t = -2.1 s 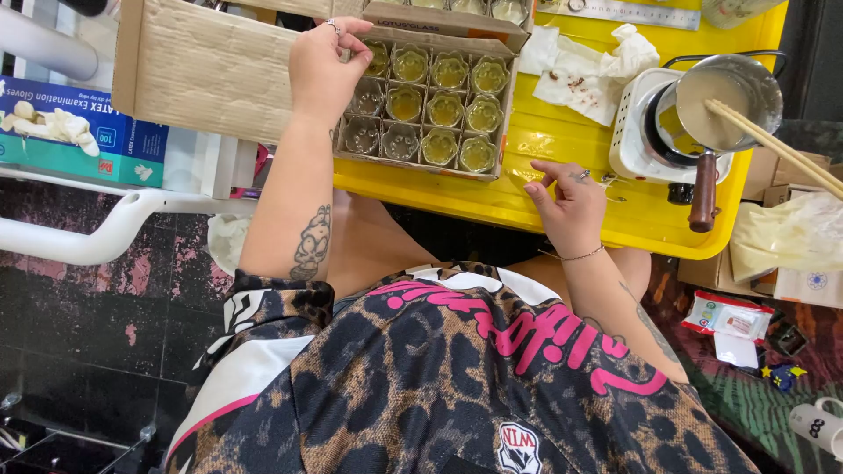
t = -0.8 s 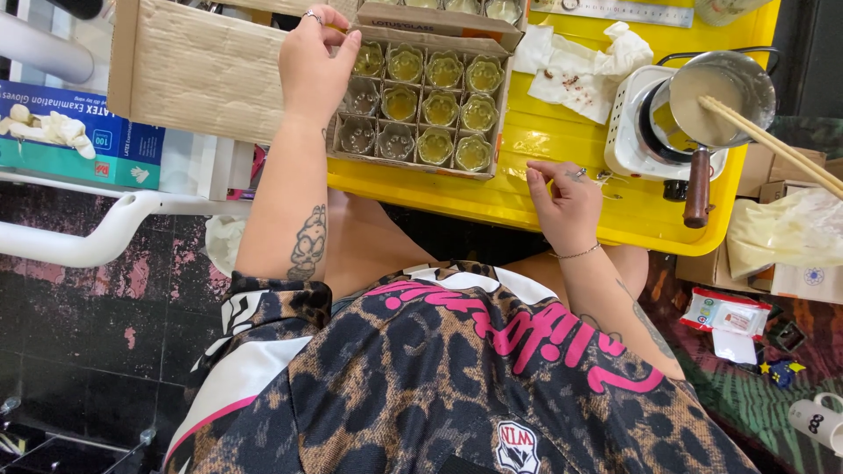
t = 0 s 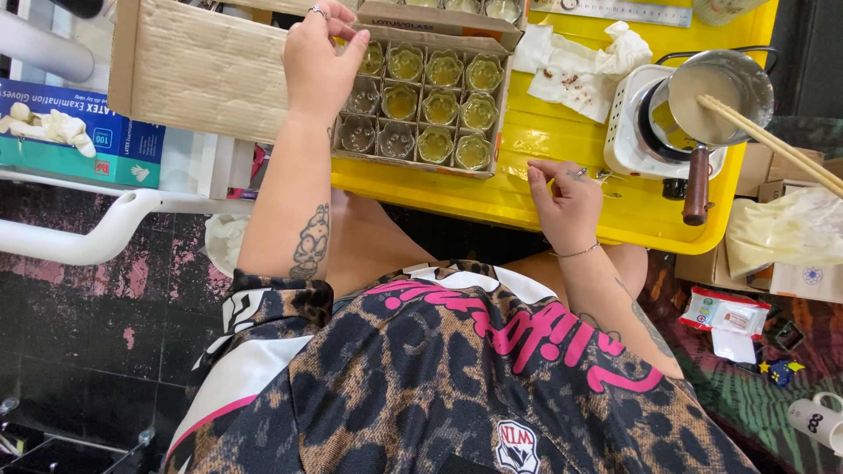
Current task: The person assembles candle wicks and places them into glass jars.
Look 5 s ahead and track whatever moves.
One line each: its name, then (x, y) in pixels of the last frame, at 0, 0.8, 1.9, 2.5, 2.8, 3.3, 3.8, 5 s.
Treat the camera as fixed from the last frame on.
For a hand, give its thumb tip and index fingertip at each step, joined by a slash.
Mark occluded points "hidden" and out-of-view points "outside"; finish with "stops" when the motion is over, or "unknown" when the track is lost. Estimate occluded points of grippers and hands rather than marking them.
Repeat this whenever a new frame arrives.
white candle wick with metal tab: hidden (584, 177) (587, 176) (575, 176) (571, 176) (570, 178) (570, 180) (589, 150)
left hand: (365, 34)/(349, 23) (547, 139)/(556, 131) (561, 169)/(575, 148) (570, 175)/(587, 148) (564, 167)/(584, 140) (561, 156)/(580, 145) (565, 163)/(585, 141) (571, 155)/(574, 136)
right hand: (532, 170)/(533, 166) (577, 191)/(583, 181) (596, 183)/(597, 172) (586, 179)/(580, 173) (582, 183)/(581, 179) (574, 185)/(576, 184) (574, 189)/(574, 185) (578, 170)/(583, 162)

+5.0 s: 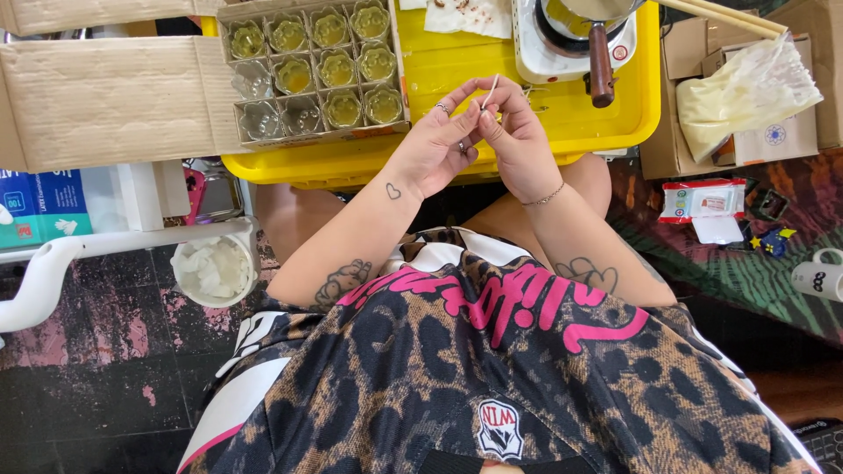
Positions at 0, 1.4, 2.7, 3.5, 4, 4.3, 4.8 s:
white candle wick with metal tab: (489, 95) (488, 117) (488, 100) (466, 118) (318, 37) (290, 32) (290, 39)
left hand: (471, 107)/(477, 83) (478, 125)/(434, 64) (468, 116)/(467, 96) (459, 101)/(457, 94) (311, 26)/(307, 25) (274, 16)/(273, 18) (270, 27)/(275, 20)
right hand: (482, 119)/(486, 110) (503, 112)/(504, 108) (482, 120)/(478, 110) (469, 138)/(477, 125) (474, 140)/(483, 101) (480, 135)/(489, 108) (483, 137)/(495, 111)

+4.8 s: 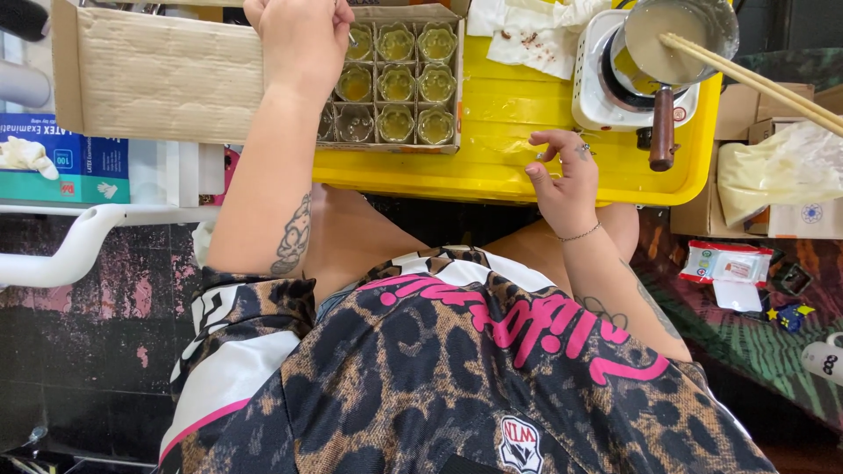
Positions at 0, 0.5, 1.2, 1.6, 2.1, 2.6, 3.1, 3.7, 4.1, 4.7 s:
left hand: (336, 24)/(344, 19) (335, 29)/(344, 23) (336, 32)/(346, 32) (338, 36)/(347, 33) (335, 36)/(343, 31) (338, 26)/(342, 27) (342, 6)/(339, 10) (522, 171)/(521, 170) (513, 158)/(512, 158) (527, 168)/(525, 164)
right hand: (522, 162)/(538, 139) (524, 162)/(540, 138) (524, 162)/(539, 139) (524, 162)/(538, 139) (524, 163)/(538, 139) (523, 162)/(538, 139) (533, 153)/(540, 145) (550, 167)/(564, 152) (549, 161)/(557, 161) (554, 154)/(569, 152)

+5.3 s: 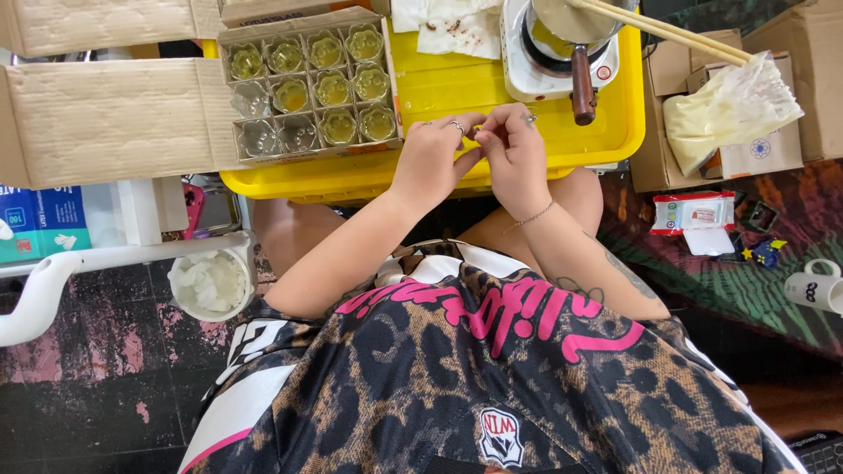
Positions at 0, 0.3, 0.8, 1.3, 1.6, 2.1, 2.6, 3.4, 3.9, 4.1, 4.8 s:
left hand: (482, 148)/(483, 125) (478, 132)/(473, 117) (473, 132)/(471, 121) (473, 128)/(478, 115) (468, 129)/(471, 118) (459, 135)/(456, 123) (453, 129)/(449, 120) (451, 130)/(446, 129) (450, 131)/(447, 131) (450, 130)/(447, 130) (453, 130)/(454, 132)
right hand: (483, 132)/(489, 129) (482, 115)/(487, 112) (482, 113)/(489, 104) (483, 118)/(496, 106) (482, 122)/(495, 107) (478, 126)/(492, 109) (464, 146)/(465, 116) (486, 122)/(492, 112) (482, 123)/(486, 116) (484, 121)/(486, 117) (469, 132)/(471, 118)

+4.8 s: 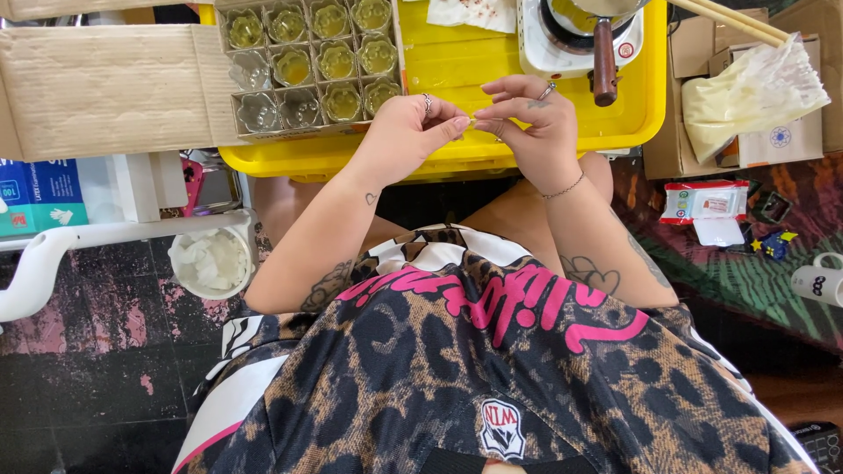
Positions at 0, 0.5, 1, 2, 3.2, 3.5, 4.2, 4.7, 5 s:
white candle wick with metal tab: (473, 121) (476, 118) (484, 112) (467, 126) (323, 38) (321, 39) (323, 41) (324, 40) (326, 29)
left hand: (462, 122)/(463, 124) (461, 121)/(460, 123) (465, 120)/(471, 127) (465, 120)/(463, 110) (324, 25)/(321, 21) (323, 30)/(318, 24) (326, 35)/(321, 30) (329, 37)/(321, 25) (321, 25)/(314, 15)
right hand: (478, 125)/(481, 110) (488, 121)/(490, 105) (470, 133)/(469, 115) (465, 140)/(471, 121) (472, 151)/(482, 116) (473, 150)/(483, 118) (476, 152)/(484, 121) (477, 152)/(485, 122) (485, 145)/(491, 123)

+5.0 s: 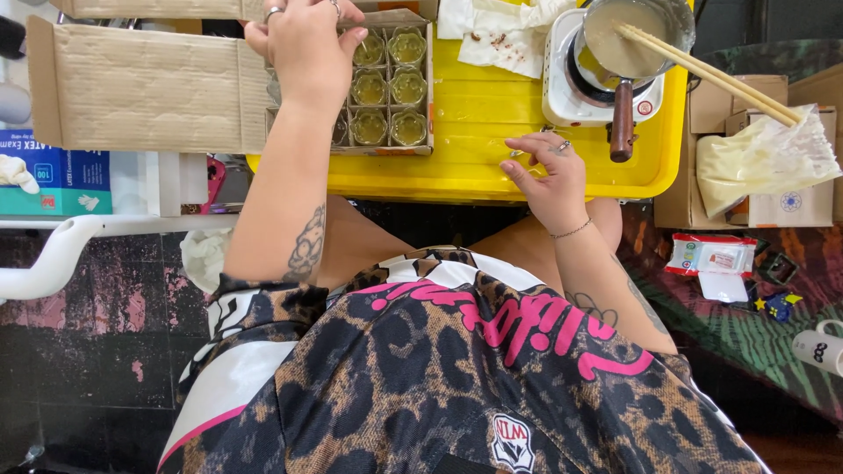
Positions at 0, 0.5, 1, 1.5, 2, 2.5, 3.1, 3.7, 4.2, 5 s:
white candle wick with metal tab: hidden (523, 144) (516, 145) (514, 144) (506, 136) (510, 136) (514, 136) (509, 139) (508, 143) (506, 137)
left hand: (360, 33)/(356, 23) (472, 149)/(473, 141) (482, 167)/(487, 159) (486, 165)/(489, 156) (510, 147)/(508, 131) (509, 143)/(513, 136) (501, 135)/(502, 128) (496, 137)/(500, 131) stops
right hand: (504, 162)/(513, 143) (547, 155)/(559, 140) (518, 150)/(522, 139) (518, 145)/(521, 143) (518, 142)/(513, 134) (517, 143)/(517, 137) (519, 139)/(529, 138) (520, 144)/(528, 139) (512, 149)/(523, 134) (508, 147)/(519, 133)

